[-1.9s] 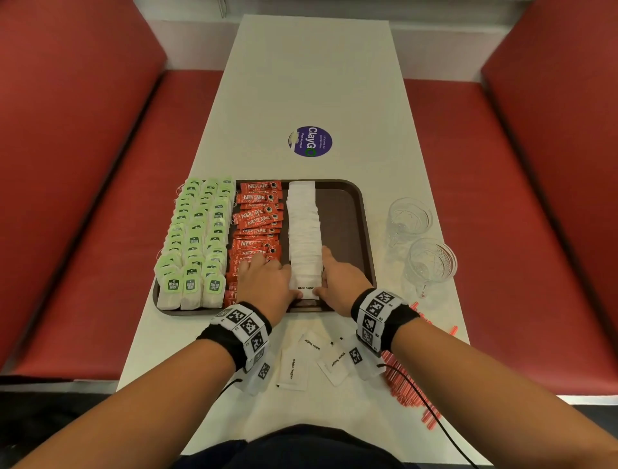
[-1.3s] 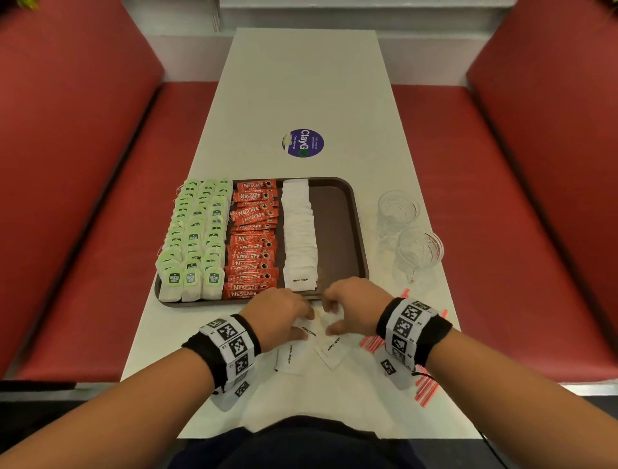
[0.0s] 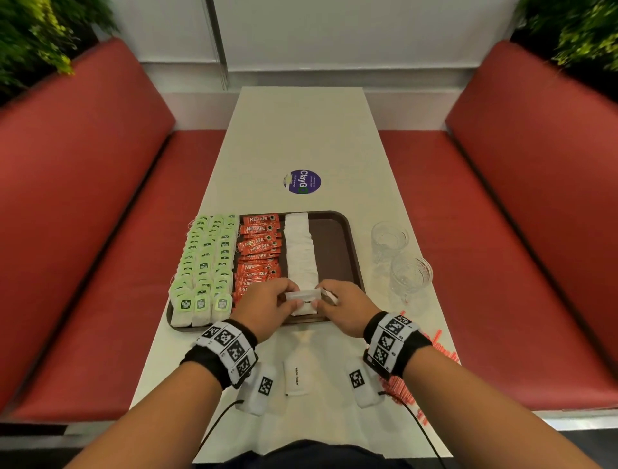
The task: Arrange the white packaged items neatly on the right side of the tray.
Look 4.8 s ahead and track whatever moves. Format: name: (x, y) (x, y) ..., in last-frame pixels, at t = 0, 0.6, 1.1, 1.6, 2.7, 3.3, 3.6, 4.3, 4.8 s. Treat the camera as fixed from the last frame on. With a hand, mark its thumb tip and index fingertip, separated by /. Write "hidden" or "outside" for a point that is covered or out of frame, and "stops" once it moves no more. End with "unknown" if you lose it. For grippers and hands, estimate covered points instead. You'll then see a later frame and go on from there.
white sugar packet: (302, 295) (304, 305) (306, 308) hidden hidden hidden hidden hidden hidden
white sugar packet: (329, 296) (329, 289) (313, 288) (302, 308) stops
left hand: (300, 300)/(299, 297) (301, 302)/(294, 295) (310, 306)/(305, 280) (295, 309)/(283, 293) (296, 257)/(280, 264) (293, 246)/(281, 251) (288, 295)/(284, 275) (291, 309)/(285, 296) (299, 377)/(291, 365)
right hand: (312, 301)/(319, 306) (328, 286)/(328, 290) (320, 288)/(319, 287) (311, 309)/(322, 301) (304, 260)/(317, 268) (309, 249)/(317, 257) (322, 287)/(333, 296) (315, 308)/(326, 306) (306, 385)/(315, 355)

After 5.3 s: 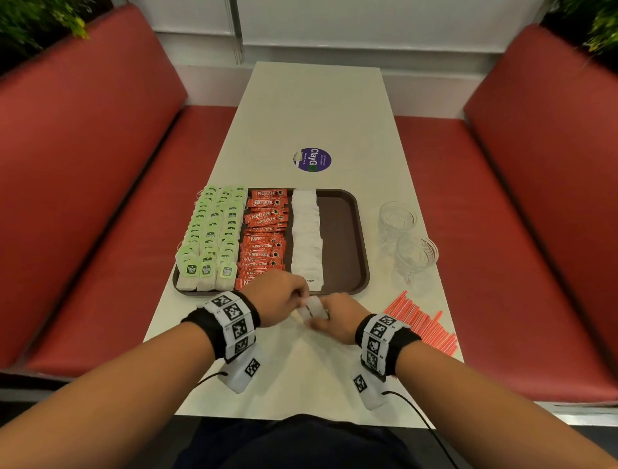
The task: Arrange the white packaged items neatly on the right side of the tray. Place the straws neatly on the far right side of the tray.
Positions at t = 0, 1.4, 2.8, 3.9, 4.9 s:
white sugar packet: (315, 308) (311, 280) stops
bunch of red straws: (409, 315) hidden (433, 328) (367, 324) (364, 291)
bunch of red straws: (436, 337) hidden (414, 359) (359, 334) (349, 333)
left hand: (304, 299)/(304, 303) (308, 256)/(293, 254) (420, 342)/(391, 310) (357, 335)/(351, 324) (359, 298)/(349, 288)
right hand: (304, 324)/(310, 320) (321, 265)/(331, 232) (435, 370)/(443, 309) (355, 335)/(372, 322) (356, 299)/(360, 296)

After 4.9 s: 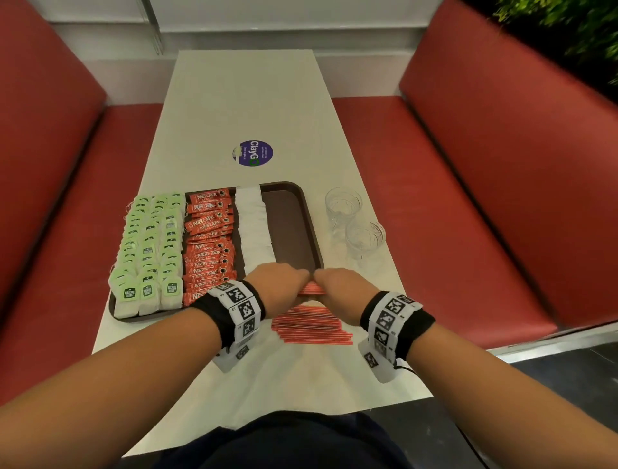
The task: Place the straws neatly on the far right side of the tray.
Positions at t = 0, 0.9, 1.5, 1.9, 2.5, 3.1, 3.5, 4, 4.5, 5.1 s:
bunch of red straws: (311, 288) (278, 214) (273, 252) (273, 227) (289, 215) stops
left hand: (313, 292)/(303, 283) (258, 174)/(276, 195) (289, 255)/(270, 254) (282, 229)/(267, 232) (298, 211)/(281, 213) (309, 242)/(280, 208) (304, 236)/(284, 212) (312, 274)/(307, 269) (308, 340)/(302, 313) (298, 327)/(293, 320)
right hand: (311, 293)/(314, 290) (291, 193)/(296, 220) (276, 224)/(285, 236) (306, 227)/(315, 242) (312, 259)/(315, 261) (312, 257)/(314, 261) (312, 259)/(315, 261) (325, 312)/(326, 282) (321, 339)/(325, 320) (327, 330)/(320, 325)

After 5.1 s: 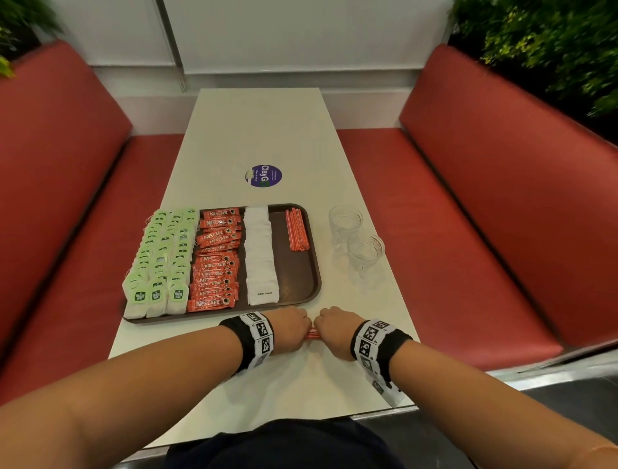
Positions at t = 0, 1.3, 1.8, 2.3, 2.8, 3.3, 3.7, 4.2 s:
bunch of red straws: (313, 334) (286, 226) (291, 236) (292, 265) (305, 274) (305, 271) (304, 274) (293, 217)
left hand: (303, 333)/(298, 326) (276, 192)/(286, 204) (302, 227)/(279, 246) (301, 266)/(290, 271) (312, 265)/(295, 257) (312, 285)/(291, 263) (303, 269)/(295, 260) (289, 233)/(293, 231)
right hand: (330, 336)/(324, 331) (307, 208)/(310, 225) (301, 213)/(305, 225) (309, 231)/(311, 243) (321, 276)/(322, 273) (320, 276)/(320, 268) (314, 279)/(307, 251) (320, 276)/(319, 252)

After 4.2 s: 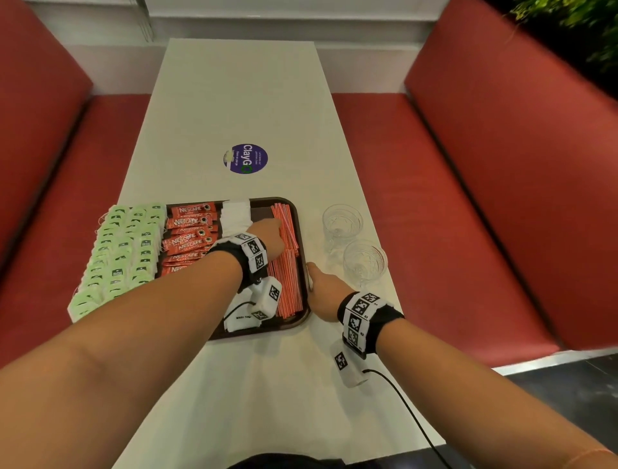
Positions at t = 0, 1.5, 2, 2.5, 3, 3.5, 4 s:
bunch of red straws: (285, 227) (278, 170) (278, 170) (278, 170) (278, 170) (278, 170) hidden
brown serving tray: (195, 268) (207, 236) (206, 205) stops
clear glass cup: (341, 225) (341, 225) (341, 225) (341, 225) (348, 222) (335, 184) (316, 158)
clear glass cup: (363, 263) (363, 263) (363, 263) (363, 263) (366, 263) (351, 226) (320, 193)
left hand: (274, 239)/(279, 234) (137, 306)/(111, 264) (138, 264)/(115, 235) (262, 222)/(244, 181) (363, 232)/(335, 220) (332, 197)/(335, 162) (314, 170)/(314, 136)
right hand: (310, 294)/(310, 261) (279, 282)/(299, 228) (269, 249)/(289, 206) (321, 228)/(333, 214) (366, 287)/(365, 234) (340, 249)/(355, 203) (306, 206)/(328, 175)

